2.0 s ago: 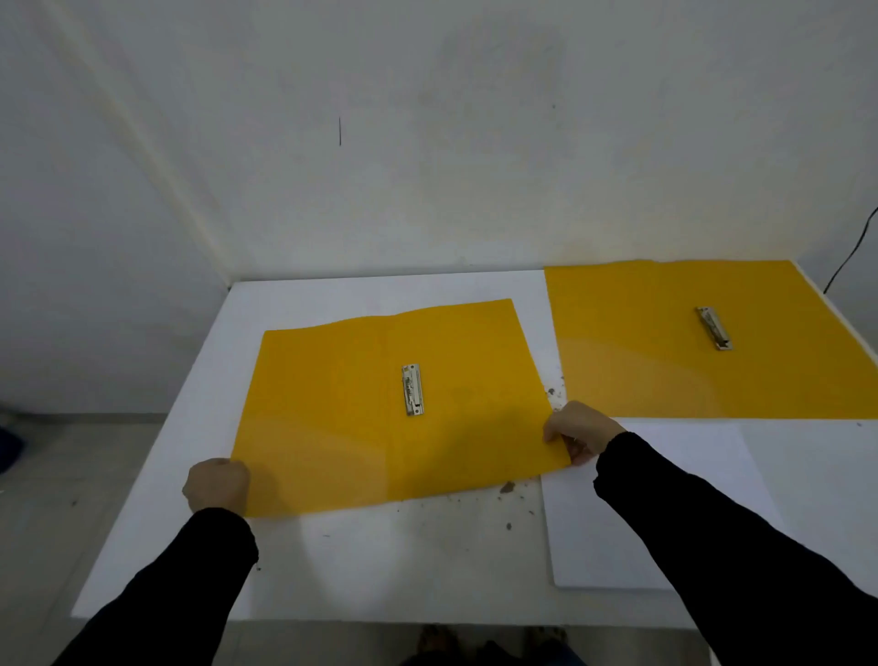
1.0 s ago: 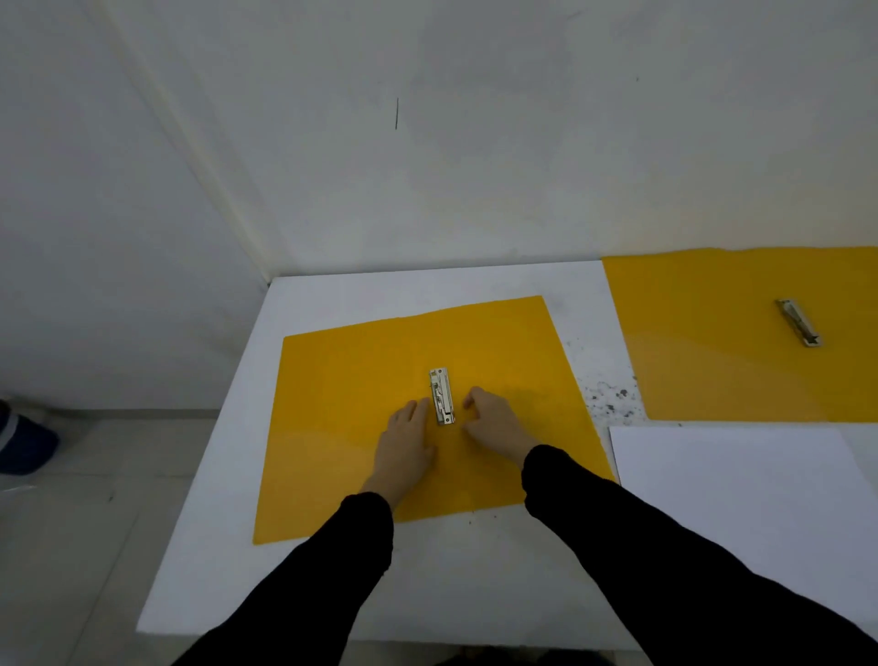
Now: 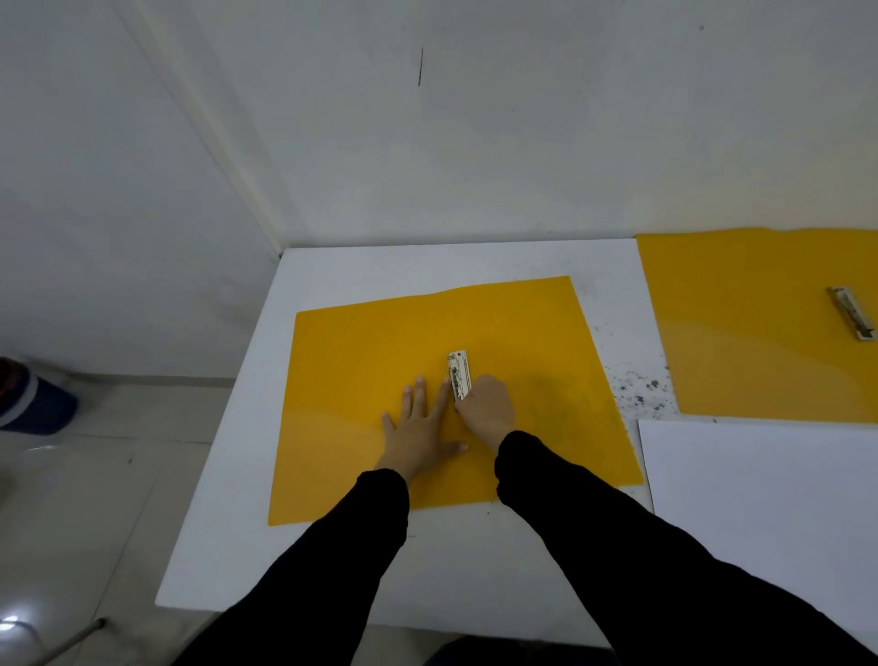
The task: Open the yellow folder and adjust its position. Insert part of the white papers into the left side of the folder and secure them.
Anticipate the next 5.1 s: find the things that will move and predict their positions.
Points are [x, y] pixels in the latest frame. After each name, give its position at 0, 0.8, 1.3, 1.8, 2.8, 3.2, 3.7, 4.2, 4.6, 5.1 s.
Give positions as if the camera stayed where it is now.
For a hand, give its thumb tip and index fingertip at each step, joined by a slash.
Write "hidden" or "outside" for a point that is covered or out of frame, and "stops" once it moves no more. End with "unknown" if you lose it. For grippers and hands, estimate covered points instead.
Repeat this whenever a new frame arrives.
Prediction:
left hand: [469, 444]/[445, 379] [468, 444]/[445, 381] [468, 444]/[443, 382] [468, 443]/[446, 377] [485, 431]/[477, 390] [645, 463]/[636, 421] [660, 463]/[659, 417] [657, 467]/[667, 440] [664, 469]/[659, 439] [673, 471]/[653, 428]
right hand: [460, 396]/[467, 398] [455, 367]/[458, 374] [440, 378]/[446, 358] [437, 339]/[443, 344] [551, 439]/[527, 425] [704, 464]/[696, 426] [733, 482]/[744, 427] [738, 480]/[758, 436] [741, 479]/[750, 433] [733, 483]/[732, 423]

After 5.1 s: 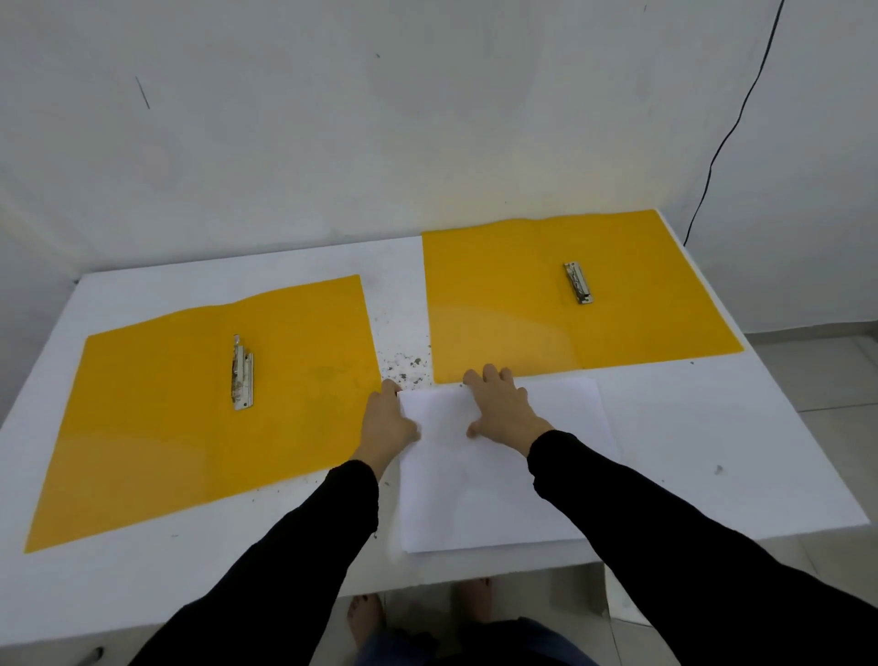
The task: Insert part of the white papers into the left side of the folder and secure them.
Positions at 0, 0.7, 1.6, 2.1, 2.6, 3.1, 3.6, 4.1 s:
bunch of white papers: [509, 460] [508, 459] [499, 442] [440, 365] [418, 310] [411, 323] [390, 316] [328, 352]
left hand: [418, 433]/[403, 399] [410, 432]/[408, 413] [415, 445]/[411, 436] [413, 395]/[405, 382] [384, 342]/[366, 319] [388, 361]/[366, 344] [366, 368]/[354, 354] [266, 391]/[269, 380]
right hand: [469, 435]/[471, 385] [477, 416]/[461, 386] [472, 366]/[482, 356] [479, 309]/[485, 306] [456, 332]/[460, 302] [449, 353]/[448, 327] [441, 346]/[435, 328] [375, 372]/[380, 360]

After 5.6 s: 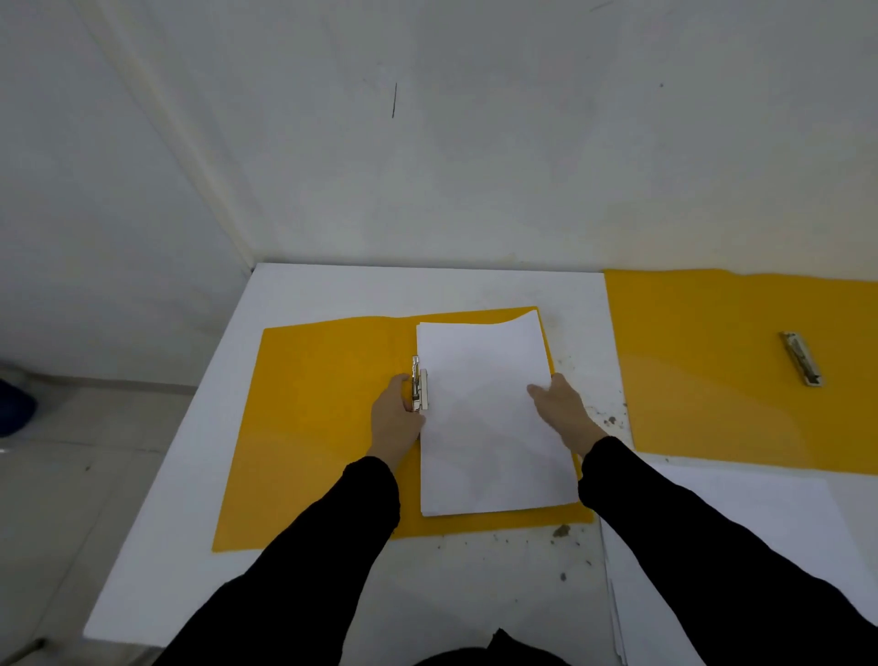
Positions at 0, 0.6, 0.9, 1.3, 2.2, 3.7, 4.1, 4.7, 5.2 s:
left hand: [421, 414]/[410, 377] [407, 388]/[393, 357] [412, 370]/[420, 352] [407, 365]/[422, 354] [415, 376]/[429, 349] [412, 355]/[419, 363] [412, 394]/[414, 385] [414, 409]/[406, 420] [419, 415]/[406, 424]
right hand: [531, 384]/[544, 385] [535, 382]/[540, 373] [542, 377]/[542, 364] [532, 368]/[552, 342] [535, 368]/[547, 338] [524, 386]/[550, 341] [524, 388]/[547, 346] [522, 388]/[545, 347] [483, 407]/[476, 397]

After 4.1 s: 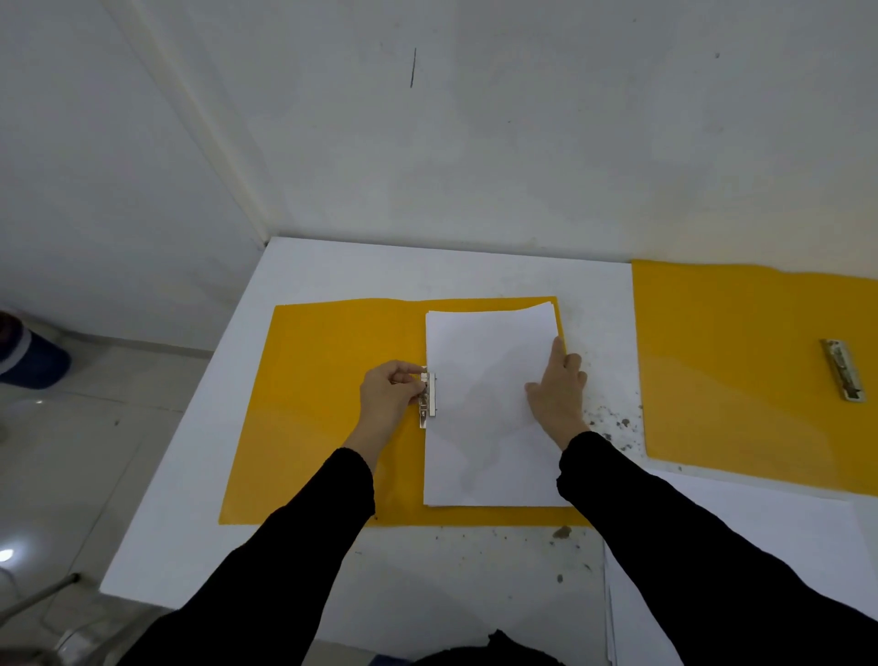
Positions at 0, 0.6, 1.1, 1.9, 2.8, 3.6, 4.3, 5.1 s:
yellow folder with metal clip: [407, 401] [407, 401] [407, 402] [407, 403] [408, 402] [408, 401] [427, 398] [484, 407]
left hand: [418, 383]/[421, 374] [420, 399]/[411, 409] [424, 405]/[410, 414] [432, 405]/[410, 413] [378, 417]/[380, 407] [287, 426]/[238, 433] [359, 386]/[363, 403] [551, 401]/[521, 414]
right hand: [534, 383]/[562, 340] [533, 383]/[560, 341] [490, 401]/[484, 390] [431, 412]/[440, 414] [422, 414]/[429, 426] [424, 415]/[429, 422] [434, 442]/[444, 411] [564, 354]/[543, 370]

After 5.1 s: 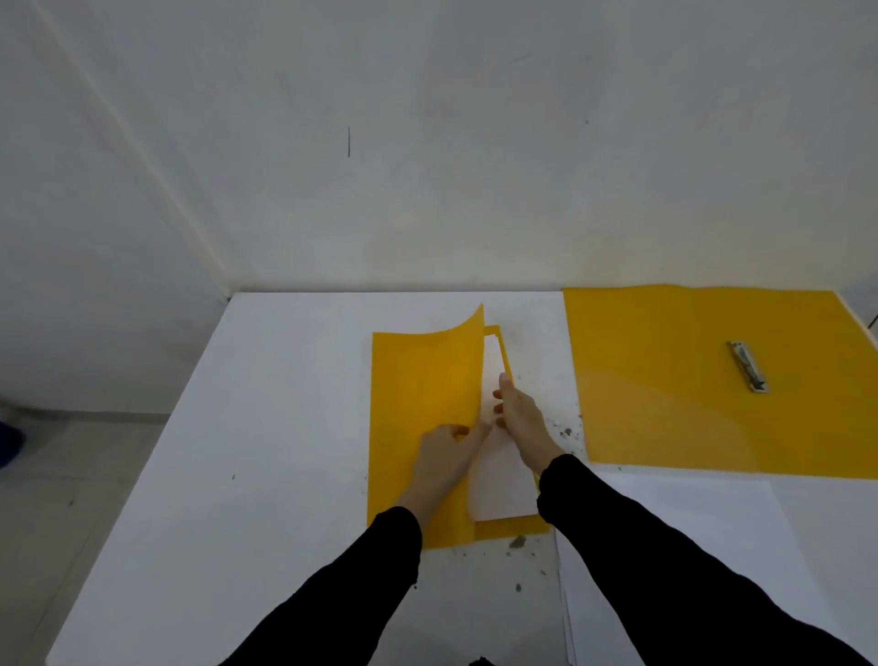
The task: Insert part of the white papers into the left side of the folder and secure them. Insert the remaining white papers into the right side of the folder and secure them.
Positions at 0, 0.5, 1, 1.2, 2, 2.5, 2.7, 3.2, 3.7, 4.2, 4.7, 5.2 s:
yellow folder with metal clip: [439, 428] [440, 429] [428, 430] [418, 430] [386, 438] stops
yellow folder with metal clip: [724, 375] [724, 375] [724, 375] [724, 375] [724, 375] [724, 375] [724, 375] [724, 375] [708, 377] [690, 374] [535, 393] [486, 429]
left hand: [493, 413]/[473, 432] [489, 467]/[454, 422] [472, 479]/[438, 425] [444, 478]/[408, 428] [446, 485]/[415, 443] [446, 483]/[426, 443] [446, 479]/[434, 440] [521, 458]/[515, 441] [604, 427]/[588, 419] [575, 409]/[571, 386] [396, 444]/[384, 424] [328, 479]/[319, 448]
right hand: [504, 371]/[491, 390] [516, 435]/[506, 430] [499, 474]/[496, 440] [473, 476]/[483, 432] [446, 479]/[460, 443] [466, 478]/[460, 444] [477, 478]/[463, 447] [634, 459]/[618, 433] [700, 471]/[694, 434] [732, 465]/[732, 424] [626, 466]/[605, 429] [538, 521]/[554, 502]

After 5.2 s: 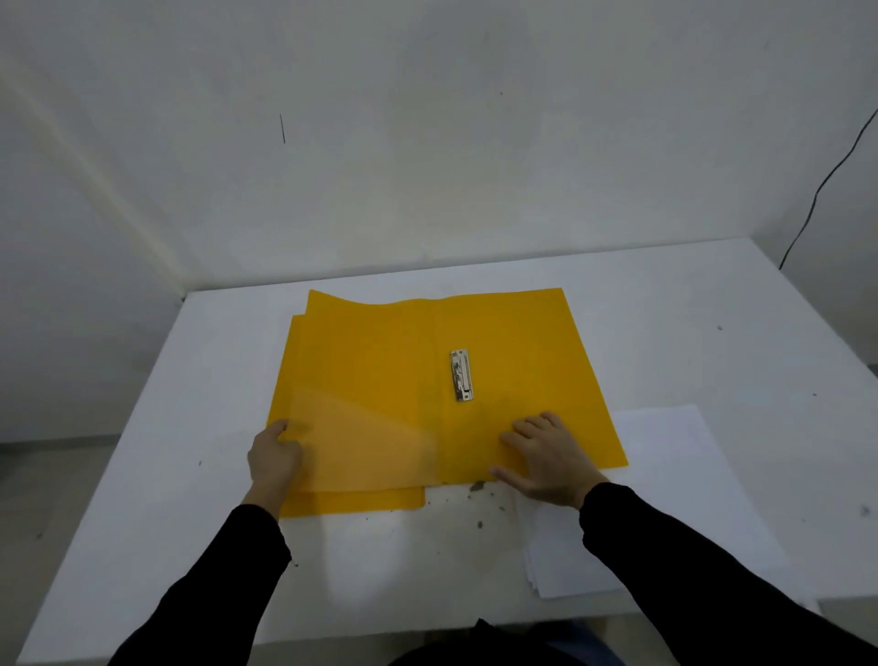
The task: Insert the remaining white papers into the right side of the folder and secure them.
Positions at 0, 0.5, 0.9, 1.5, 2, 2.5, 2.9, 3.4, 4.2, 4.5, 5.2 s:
bunch of white papers: [645, 497] [645, 497] [645, 497] [645, 497] [645, 497] [645, 497] [645, 497] [645, 497] [653, 502] [663, 503] [713, 413]
left hand: [291, 450]/[281, 425] [374, 435]/[360, 390] [457, 429]/[447, 378] [455, 431]/[444, 378] [454, 430]/[443, 376] [458, 402]/[449, 358] [454, 396]/[449, 354] [492, 430]/[486, 400] [594, 502]/[573, 438] [594, 499]/[567, 431] [557, 459]/[531, 431]
right hand: [489, 461]/[508, 448] [467, 396]/[472, 394] [456, 397]/[470, 401] [456, 396]/[473, 391] [463, 367]/[453, 359] [493, 401]/[476, 381] [490, 413]/[471, 385] [534, 425]/[524, 396] [631, 458]/[638, 411] [634, 452]/[638, 438] [745, 382]/[742, 375]

